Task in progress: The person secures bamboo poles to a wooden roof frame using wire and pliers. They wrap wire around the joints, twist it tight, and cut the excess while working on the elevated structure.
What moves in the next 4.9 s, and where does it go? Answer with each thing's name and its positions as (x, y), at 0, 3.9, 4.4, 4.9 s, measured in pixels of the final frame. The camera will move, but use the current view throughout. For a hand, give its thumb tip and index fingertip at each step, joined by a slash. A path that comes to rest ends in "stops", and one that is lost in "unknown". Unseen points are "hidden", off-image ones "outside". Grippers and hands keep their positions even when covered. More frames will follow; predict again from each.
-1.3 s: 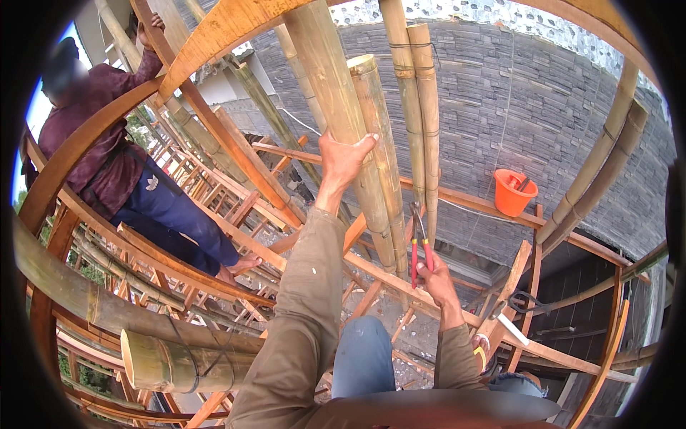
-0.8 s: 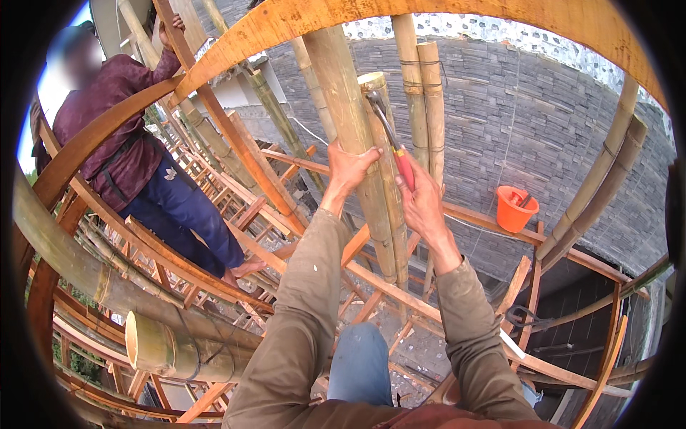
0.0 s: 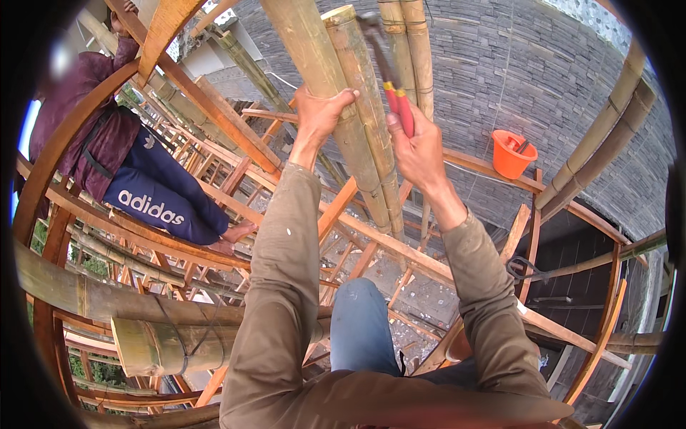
red-handled pliers: (388, 82) (497, 303) stops
piece of tie wire: hidden (511, 264) (487, 246) (464, 242)
right hand: (381, 116)/(381, 94) (500, 271)/(503, 273) (474, 256)/(478, 258) (457, 256)/(463, 256)

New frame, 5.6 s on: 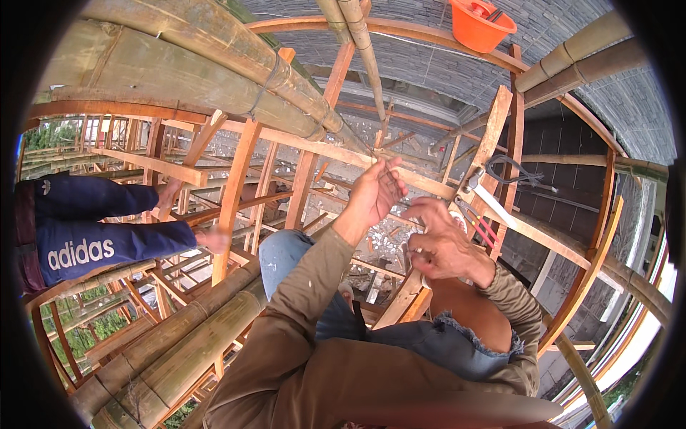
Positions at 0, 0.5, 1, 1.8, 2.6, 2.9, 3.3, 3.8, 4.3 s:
piece of tie wire: (403, 209) (416, 190) (412, 195) (402, 177) (400, 166) (379, 123) (376, 107) (348, 63) hidden
left hand: (377, 156)/(398, 160) (375, 131)/(393, 140) (387, 134)/(405, 140) (344, 82)/(366, 100) (339, 67)/(361, 84) (333, 59)/(356, 78) (326, 47)/(349, 61) (287, 14)/(316, 29) outside
right hand: (419, 253)/(420, 248) (436, 231)/(437, 201) (424, 232)/(424, 211) (432, 216)/(432, 232) (423, 214)/(421, 219) (477, 174)/(473, 177) (482, 168)/(473, 168) (454, 204)/(450, 204) (480, 159)/(472, 145)

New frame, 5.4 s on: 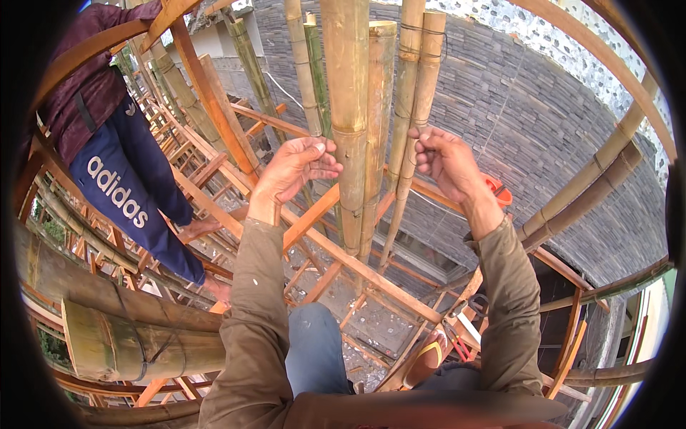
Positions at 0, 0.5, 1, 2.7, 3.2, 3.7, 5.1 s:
red-handled pliers: (459, 345) (459, 345) (459, 345) (459, 345) (457, 339) (437, 279) (393, 175)
piece of tie wire: (375, 135) (357, 130) (348, 127) hidden hidden hidden (357, 123)
left hand: (319, 143)/(328, 146) (342, 126)/(351, 138) (344, 121)/(340, 139) unknown
right hand: (423, 134)/(413, 134) (354, 138)/(356, 142) (347, 137)/(347, 142) (459, 352)/(464, 343) (460, 349)/(463, 344) (439, 299)/(439, 299) (401, 205)/(401, 182)

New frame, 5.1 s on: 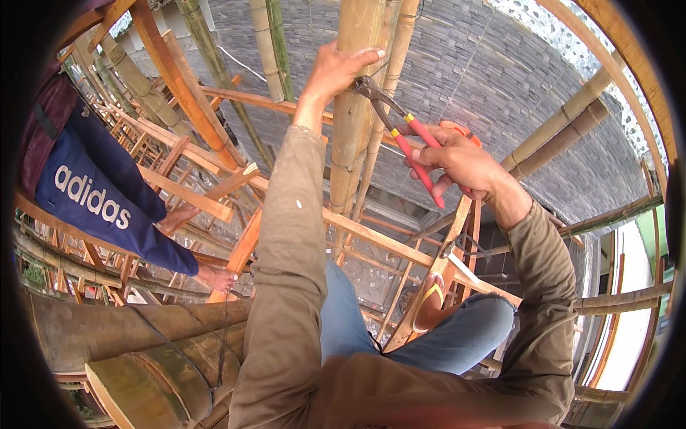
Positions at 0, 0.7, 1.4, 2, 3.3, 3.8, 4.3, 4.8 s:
red-handled pliers: (401, 127) (389, 134) (399, 128) (391, 136) (409, 129) (408, 129) (393, 139) (415, 122)
right hand: (415, 152)/(405, 132) (390, 178)/(405, 141) (398, 150)/(406, 140) (395, 173)/(391, 167) (418, 163)/(435, 141) (410, 148)/(419, 141) (393, 170)/(389, 175) (434, 163)/(443, 142)

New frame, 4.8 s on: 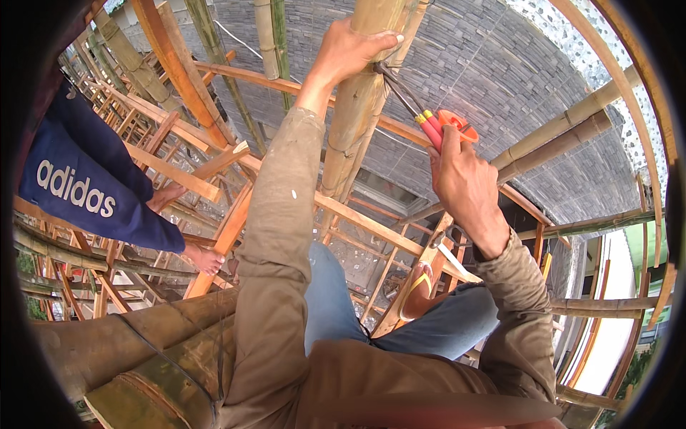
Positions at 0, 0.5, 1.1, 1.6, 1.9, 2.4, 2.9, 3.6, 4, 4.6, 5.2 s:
red-handled pliers: (421, 115) (413, 122) (429, 108) (415, 123) (416, 121) (414, 115) (404, 121) (401, 126) (402, 125) (415, 109) (398, 122)
right hand: (437, 159)/(448, 139) (416, 163)/(427, 161) (441, 136)/(460, 130) (417, 158)/(435, 146) (423, 148)/(434, 143) (421, 142)/(423, 138) (412, 159)/(421, 134) (417, 148)/(396, 134) (413, 145)/(398, 139) (425, 139)/(443, 126) (397, 151)/(408, 145)

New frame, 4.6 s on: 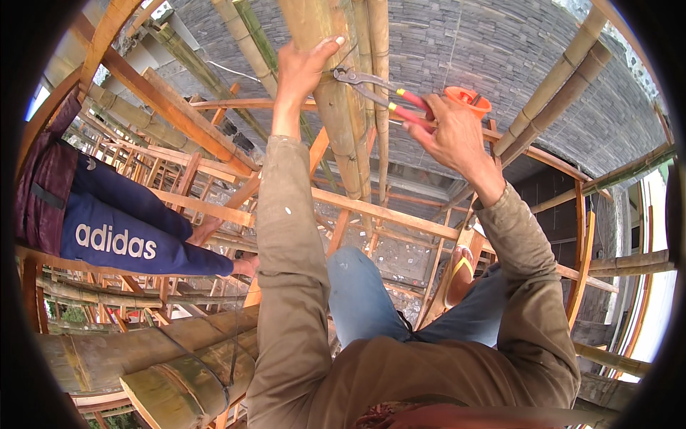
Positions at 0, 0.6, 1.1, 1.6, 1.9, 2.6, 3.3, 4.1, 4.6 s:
red-handled pliers: (393, 99) (381, 116) (379, 121) (430, 130) (506, 188) (478, 233) (478, 205) (544, 176) (555, 151)
white-handled hammer: (486, 235) (486, 235) (486, 235) (486, 235) (486, 235) (476, 227) (480, 214) (540, 181) (557, 156)
left hand: (340, 41)/(331, 37) (338, 41)/(331, 34) (339, 45)/(327, 37) (326, 41)/(317, 39) (304, 40)/(285, 35) (278, 51)/(252, 49) (294, 61)/(290, 72) (308, 52)/(297, 54) (342, 61)/(317, 64)
right hand: (411, 125)/(427, 107) (386, 144)/(400, 135) (383, 167)/(388, 158) (445, 149)/(432, 154) (502, 199)/(502, 193) (477, 241)/(484, 236) (477, 209)/(474, 205) (536, 181)/(539, 174) (548, 176)/(548, 161)

